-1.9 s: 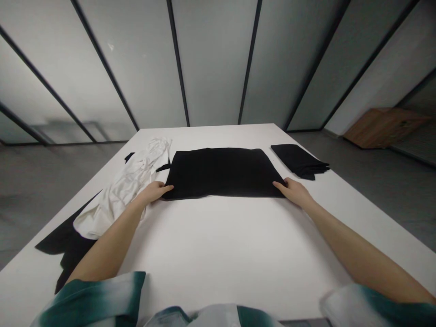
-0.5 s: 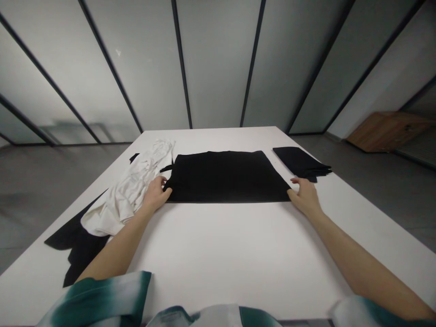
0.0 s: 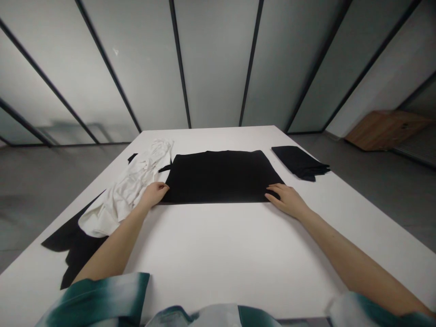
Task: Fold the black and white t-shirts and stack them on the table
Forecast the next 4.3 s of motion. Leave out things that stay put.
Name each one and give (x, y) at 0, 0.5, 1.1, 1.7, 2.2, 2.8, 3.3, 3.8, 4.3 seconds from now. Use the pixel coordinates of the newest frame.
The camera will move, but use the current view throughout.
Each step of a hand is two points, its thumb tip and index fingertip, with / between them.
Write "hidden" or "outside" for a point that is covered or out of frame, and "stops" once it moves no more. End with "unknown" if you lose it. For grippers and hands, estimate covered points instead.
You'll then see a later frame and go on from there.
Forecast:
black t-shirt: (222, 178) (223, 177) (228, 187) (224, 188) (228, 164) (225, 129) (221, 172) (222, 171) (215, 181)
left hand: (168, 188)/(168, 190) (177, 201)/(180, 196) (210, 162)/(208, 159) (214, 157)/(212, 157) (189, 123)/(185, 119) (185, 108)/(183, 100) (189, 173)/(186, 167) (194, 184)/(195, 184) (193, 176)/(184, 172)
right hand: (266, 195)/(263, 190) (262, 198)/(252, 196) (268, 174)/(272, 183) (250, 181)/(256, 185) (287, 141)/(296, 139) (273, 114)/(277, 111) (273, 169)/(272, 169) (254, 182)/(249, 178) (245, 179)/(245, 173)

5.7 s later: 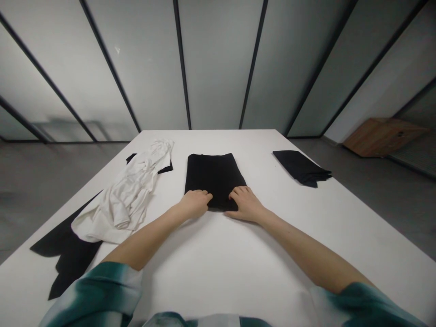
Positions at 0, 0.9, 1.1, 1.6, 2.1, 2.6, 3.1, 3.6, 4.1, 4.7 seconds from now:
black t-shirt: (214, 181) (223, 191) (221, 189) (220, 178) (220, 185) (219, 185) (219, 184) (234, 174) (328, 121) (304, 163)
left hand: (204, 204)/(208, 202) (195, 184)/(194, 184) (196, 174)/(193, 175) (195, 159)/(194, 158) (205, 186)/(204, 178) (197, 182)/(197, 176) (198, 181)/(197, 176) (193, 176)/(190, 168) (195, 180)/(192, 171) (195, 181)/(193, 171)
right hand: (226, 213)/(229, 201) (253, 187)/(246, 185) (246, 203)/(241, 175) (246, 164)/(243, 161) (234, 182)/(232, 173) (238, 178)/(245, 175) (234, 183)/(236, 175) (250, 170)/(250, 167) (346, 120)/(340, 114) (321, 171)/(331, 176)

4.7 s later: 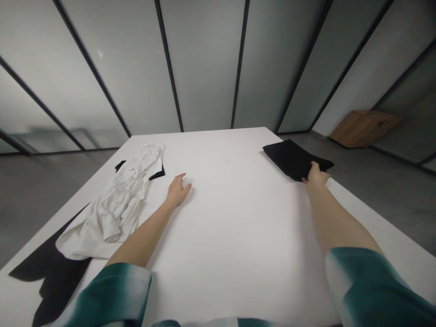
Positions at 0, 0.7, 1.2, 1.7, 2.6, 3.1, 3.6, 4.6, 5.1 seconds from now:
white t-shirt: (119, 201) (119, 201) (119, 201) (119, 201) (121, 192) (127, 187) (225, 188) (221, 195) (221, 198)
left hand: (189, 184)/(186, 174) (188, 186)/(185, 177) (188, 186)/(186, 179) (188, 186)/(186, 180) (157, 165)/(152, 158) (160, 158)/(163, 158) (199, 149)/(202, 157) (193, 173)/(193, 164) (203, 186)/(203, 181)
right hand: (311, 166)/(321, 170) (240, 183)/(238, 177) (241, 183)/(238, 177) (241, 183)/(239, 177) (242, 182)/(240, 177) (242, 182)/(240, 178) (251, 177)/(247, 172) (247, 184)/(242, 178) (251, 177)/(248, 171)

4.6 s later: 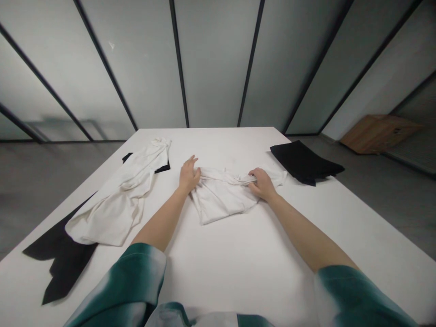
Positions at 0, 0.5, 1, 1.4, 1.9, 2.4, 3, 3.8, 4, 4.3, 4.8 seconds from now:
white t-shirt: (225, 193) (224, 196) (225, 189) (221, 173) (218, 176) (217, 166) (219, 168) (223, 169) (224, 198) (225, 205) (221, 181)
left hand: (198, 169)/(198, 160) (207, 182)/(207, 178) (193, 165)/(197, 163) (200, 142)/(197, 129) (203, 179)/(199, 171) (214, 195)/(212, 175) (211, 170)/(213, 171) (192, 163)/(192, 167) (188, 157)/(189, 167) (215, 188)/(204, 179) (213, 179)/(204, 175)
right hand: (251, 183)/(247, 177) (256, 177)/(253, 170) (268, 169)/(264, 166) (249, 145)/(254, 127) (247, 178)/(246, 177) (230, 190)/(232, 178) (224, 197)/(222, 179) (267, 159)/(263, 169) (276, 151)/(269, 161) (233, 189)/(233, 180) (230, 179)/(229, 172)

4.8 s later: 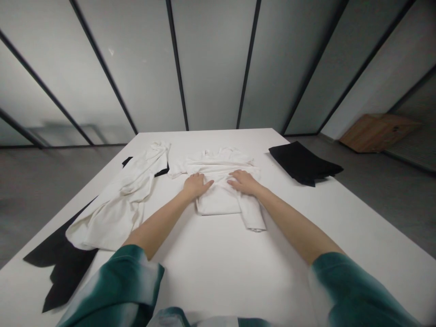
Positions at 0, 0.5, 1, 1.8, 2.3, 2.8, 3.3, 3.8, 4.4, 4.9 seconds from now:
white t-shirt: (221, 183) (218, 176) (216, 173) (217, 168) (219, 167) (218, 180) (217, 191) (218, 201) (220, 202) (223, 203)
left hand: (212, 182)/(204, 178) (193, 176)/(188, 172) (201, 189)/(195, 175) (196, 185)/(195, 173) (190, 172)/(193, 168) (179, 178)/(180, 183) (199, 180)/(195, 172) (199, 186)/(191, 182) (206, 189)/(201, 180) (203, 187)/(200, 181)
right hand: (229, 182)/(228, 175) (260, 173)/(260, 172) (237, 190)/(238, 182) (242, 182)/(239, 178) (252, 165)/(259, 175) (259, 177)/(252, 184) (235, 181)/(238, 172) (238, 188)/(241, 186) (236, 180)/(237, 181) (249, 165)/(247, 170)

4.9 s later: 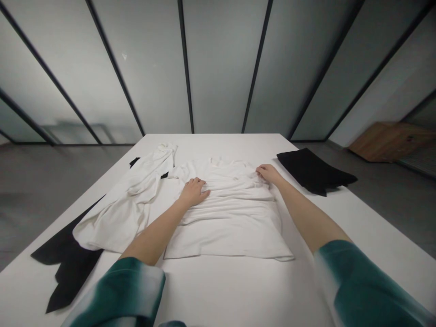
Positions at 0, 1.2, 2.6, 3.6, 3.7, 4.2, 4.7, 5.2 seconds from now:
left hand: (209, 191)/(206, 184) (209, 191)/(205, 181) (211, 188)/(205, 178) (208, 183)/(205, 177) (208, 181)/(206, 174) (207, 179)/(206, 173) (211, 186)/(207, 179) (193, 175)/(193, 173)
right hand: (256, 170)/(254, 175) (246, 187)/(246, 180) (242, 194)/(242, 184) unknown

